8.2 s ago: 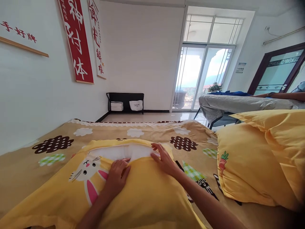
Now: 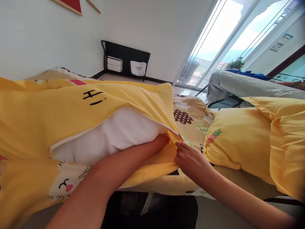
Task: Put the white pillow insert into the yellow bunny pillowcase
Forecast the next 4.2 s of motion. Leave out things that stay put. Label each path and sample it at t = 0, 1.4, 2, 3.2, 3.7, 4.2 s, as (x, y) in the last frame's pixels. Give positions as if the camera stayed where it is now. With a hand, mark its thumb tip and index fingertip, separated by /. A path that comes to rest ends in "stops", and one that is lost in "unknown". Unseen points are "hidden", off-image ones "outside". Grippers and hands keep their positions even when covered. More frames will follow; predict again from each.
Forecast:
right hand: (180, 156)/(180, 163) (180, 160)/(182, 166) (179, 154)/(181, 160) (178, 152)/(179, 159) (178, 154)/(177, 159) (175, 148)/(177, 151)

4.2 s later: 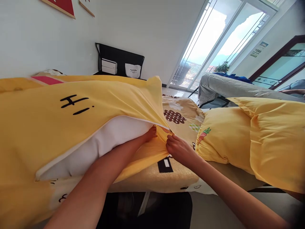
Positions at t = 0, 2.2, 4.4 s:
yellow bunny pillowcase: (86, 137) (92, 140) hidden
right hand: (169, 147)/(170, 149) (172, 128)/(168, 127) unknown

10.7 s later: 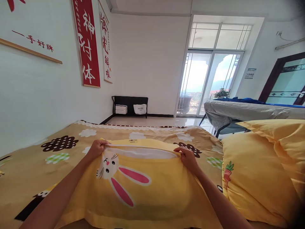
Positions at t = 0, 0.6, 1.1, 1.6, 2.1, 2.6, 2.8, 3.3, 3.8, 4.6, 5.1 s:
yellow bunny pillowcase: (141, 178) (141, 177) (142, 176) (142, 178) (139, 180) (140, 184) (138, 188) (133, 191) (137, 192) (139, 192) (139, 190)
left hand: (103, 146)/(110, 147) (120, 149)/(124, 148) (130, 158)/(129, 157) (132, 147)/(129, 151) (139, 145)/(139, 145) (137, 163)/(134, 165) (138, 167)/(137, 169) (92, 177)/(85, 182) (78, 197)/(76, 208) (77, 207)/(73, 214) (97, 180)/(94, 181)
right hand: (182, 155)/(174, 152) (168, 152)/(162, 151) (156, 158)/(155, 159) (159, 149)/(160, 154) (141, 164)/(141, 164) (150, 163)/(147, 158) (151, 164)/(143, 158) (152, 169)/(142, 165) (155, 191)/(141, 182) (185, 165)/(183, 158) (185, 168)/(186, 173)

